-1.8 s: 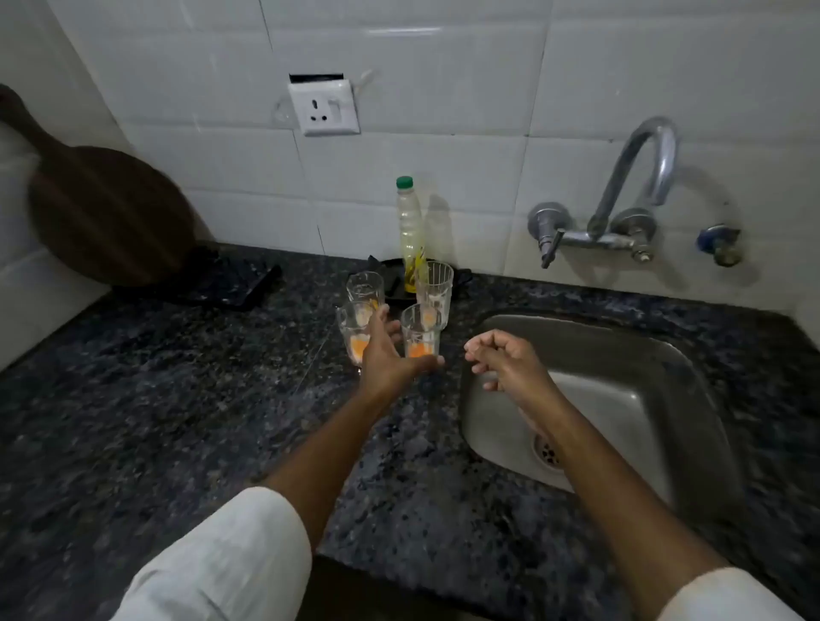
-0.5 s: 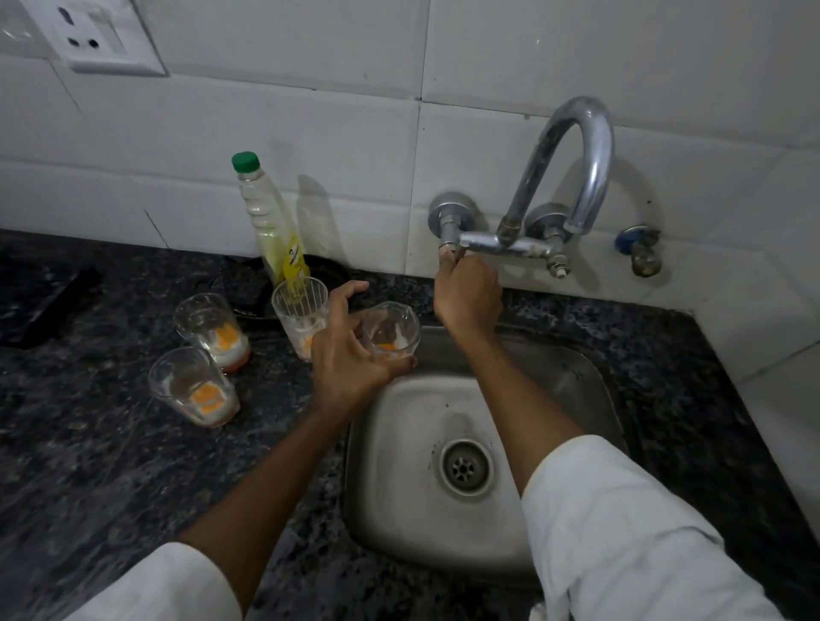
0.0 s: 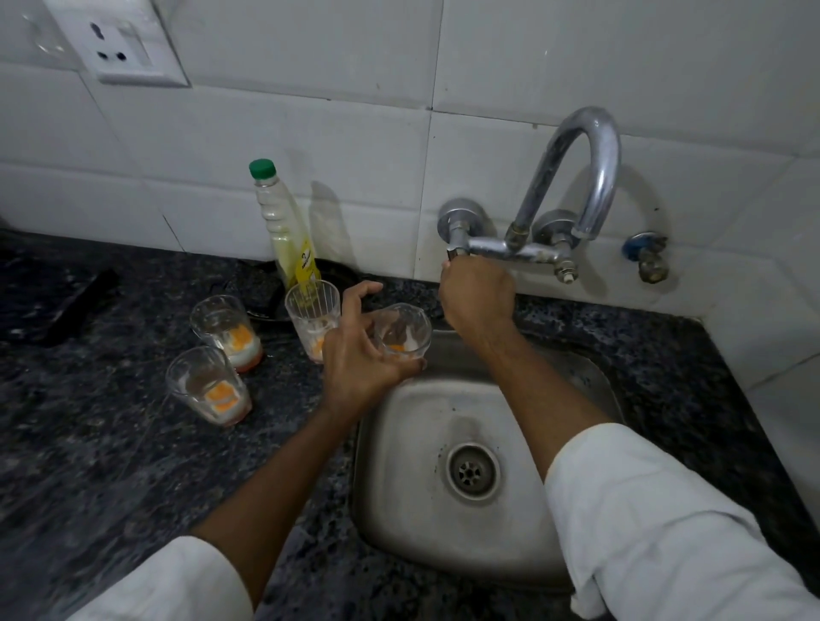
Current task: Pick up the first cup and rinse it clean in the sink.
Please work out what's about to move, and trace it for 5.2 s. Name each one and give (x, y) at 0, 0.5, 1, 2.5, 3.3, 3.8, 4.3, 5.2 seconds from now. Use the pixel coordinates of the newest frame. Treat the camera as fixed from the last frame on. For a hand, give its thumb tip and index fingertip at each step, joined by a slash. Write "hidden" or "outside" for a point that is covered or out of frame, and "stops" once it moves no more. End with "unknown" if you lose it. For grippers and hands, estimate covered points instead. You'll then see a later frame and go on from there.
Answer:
clear glass cup: (400, 334) (410, 346) (519, 368) (517, 347) (513, 344) (522, 348) (498, 351) (497, 350)
left hand: (423, 361)/(378, 287) (432, 374)/(391, 295) (510, 408)/(540, 306) (501, 331)/(530, 346) (504, 321)/(527, 345) (492, 334)/(526, 347) (503, 335)/(501, 340) (473, 335)/(508, 345)
right hand: (453, 261)/(461, 257) (453, 272)/(462, 273) (530, 402)/(501, 390) (502, 361)/(496, 356) (492, 357)/(490, 353) (496, 345)/(486, 357) (510, 359)/(497, 345) (483, 361)/(475, 364)

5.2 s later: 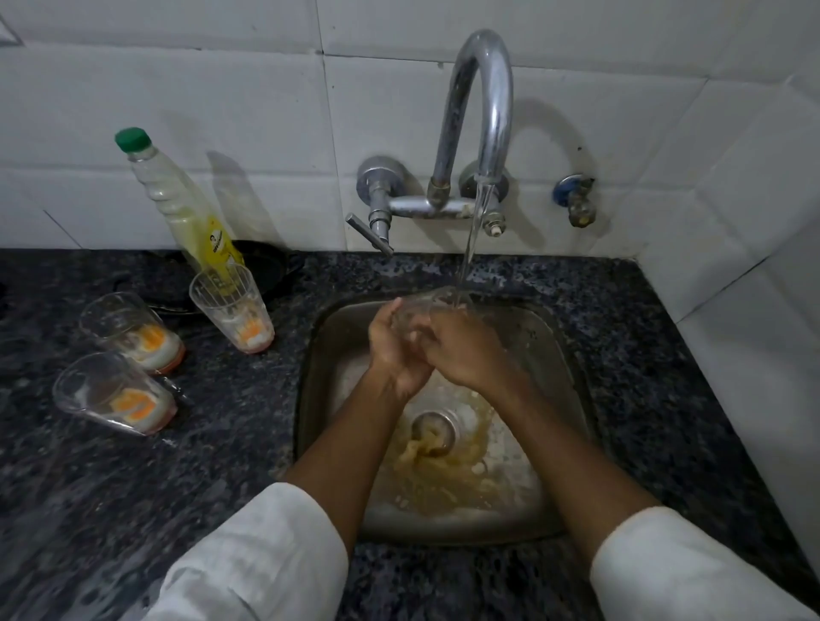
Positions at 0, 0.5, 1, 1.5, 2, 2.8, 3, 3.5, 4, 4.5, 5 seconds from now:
clear glass cup: (430, 315) (443, 302) (450, 304) (440, 316) (447, 307) (427, 300) (452, 304) (437, 315) (437, 303) (440, 304) (453, 305)
left hand: (406, 302)/(442, 308) (425, 286)/(453, 304) (437, 281)/(453, 295) (434, 285)/(456, 311) (430, 291)/(453, 308) (453, 294)/(426, 289) (472, 330)/(444, 277) (455, 350)/(457, 324) (469, 318)/(435, 301) (462, 306)/(434, 294) (487, 331)/(454, 296)
right hand: (416, 328)/(409, 332) (423, 307)/(410, 311) (423, 321)/(412, 317) (438, 346)/(437, 339) (426, 313)/(412, 319) (456, 329)/(440, 317) (466, 313)/(437, 314) (451, 291)/(456, 310) (447, 289)/(440, 303) (443, 276)/(435, 294) (456, 279)/(465, 305)

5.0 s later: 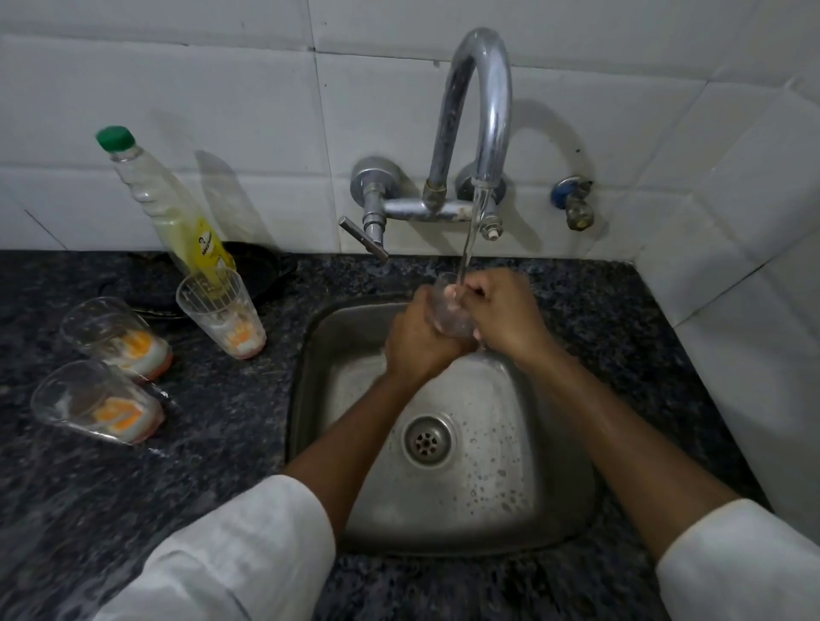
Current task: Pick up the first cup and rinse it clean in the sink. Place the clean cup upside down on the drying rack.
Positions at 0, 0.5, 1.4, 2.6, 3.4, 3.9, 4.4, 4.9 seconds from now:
clear glass cup: (450, 311) (451, 326) (446, 332) (322, 353) (293, 438) outside outside outside
left hand: (484, 337)/(451, 301) (478, 356)/(458, 313) (452, 361)/(432, 304) (359, 358)/(333, 305) (194, 382)/(204, 359) outside outside outside
right hand: (452, 285)/(462, 311) (452, 288)/(455, 312) (470, 309)/(466, 325) (364, 369)/(356, 328) (291, 427)/(321, 391) outside outside outside

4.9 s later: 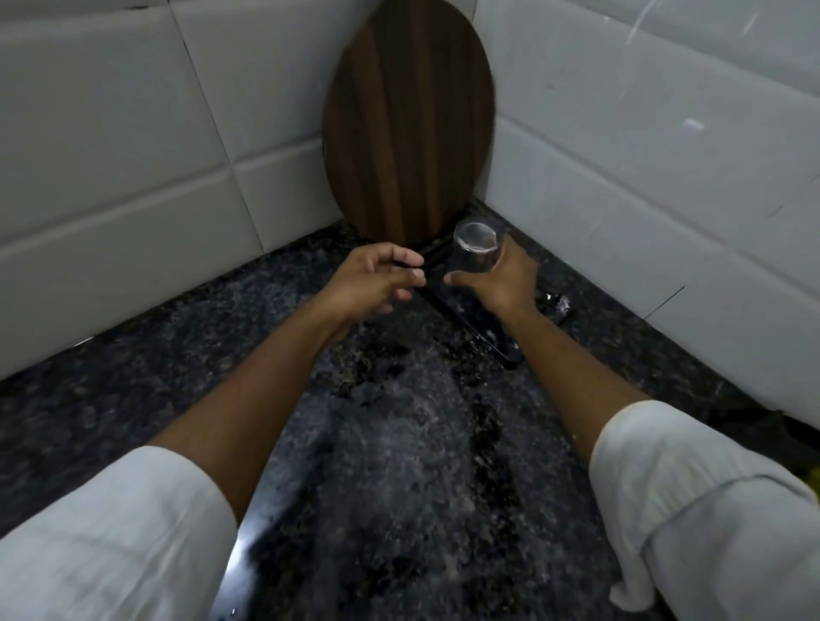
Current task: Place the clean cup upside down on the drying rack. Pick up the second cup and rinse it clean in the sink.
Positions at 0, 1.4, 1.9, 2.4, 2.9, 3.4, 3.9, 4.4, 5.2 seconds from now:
clear glass cup: (471, 256) (533, 318) (533, 318) hidden hidden hidden hidden hidden hidden
left hand: (423, 272)/(423, 265) outside outside outside outside outside outside outside outside
right hand: (441, 277)/(478, 250) outside outside outside outside outside outside outside outside

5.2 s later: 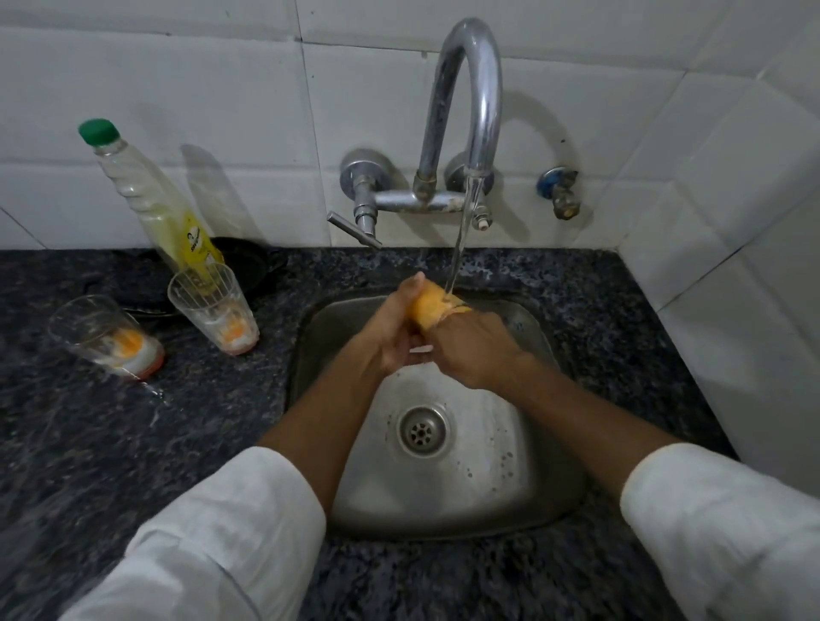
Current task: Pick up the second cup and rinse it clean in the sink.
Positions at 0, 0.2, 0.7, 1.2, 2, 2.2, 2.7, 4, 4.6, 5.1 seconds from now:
clear glass cup: (437, 310) (437, 297) (444, 300) (443, 306) (446, 304) (427, 291) (433, 314) (422, 296) (432, 313) (415, 310)
left hand: (425, 275)/(441, 304) (416, 280)/(447, 293) (424, 285)/(453, 307) (415, 287)/(443, 304) (457, 329)/(450, 278) (455, 303)/(420, 258) (422, 285)/(442, 304) (406, 287)/(442, 293) (423, 295)/(447, 309) (405, 288)/(428, 306)
right hand: (436, 335)/(421, 316) (416, 310)/(408, 308) (423, 321)/(427, 329) (410, 325)/(417, 332) (450, 303)/(428, 303) (458, 299)/(438, 303) (421, 345)/(413, 334) (414, 306)/(403, 313) (418, 333)/(410, 328) (405, 321)/(397, 335)

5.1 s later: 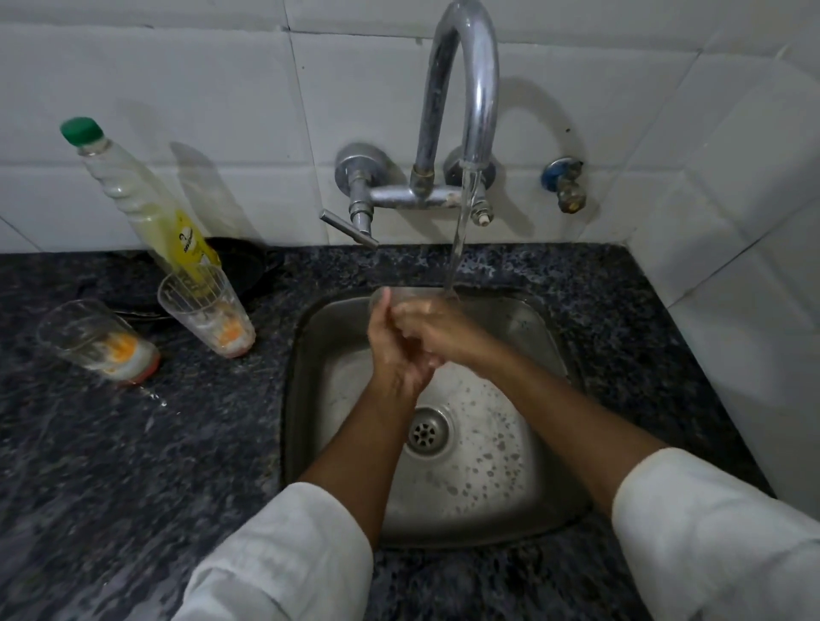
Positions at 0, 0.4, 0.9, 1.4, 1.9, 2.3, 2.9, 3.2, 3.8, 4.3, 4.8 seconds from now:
clear glass cup: (414, 310) (434, 308) (420, 306) (426, 330) (452, 317) (444, 321) (447, 315) (436, 323) (447, 321) (369, 358) (330, 362)
left hand: (403, 287)/(428, 305) (459, 321)/(435, 287) (443, 315)/(404, 293) (460, 358)/(454, 318) (481, 338)/(462, 297) (466, 350)/(450, 307) (467, 347)/(451, 325) (454, 348)/(466, 320) (448, 367)/(420, 312) (362, 377)/(365, 312) (328, 386)/(322, 304)
right hand: (403, 322)/(396, 336) (454, 314)/(426, 319) (451, 298)/(441, 307) (427, 308)/(438, 326) (460, 277)/(447, 292) (446, 284)/(443, 303) (456, 275)/(450, 293) (444, 274)/(444, 295) (465, 278)/(460, 310) (424, 312)/(426, 299) (349, 191)/(360, 244)

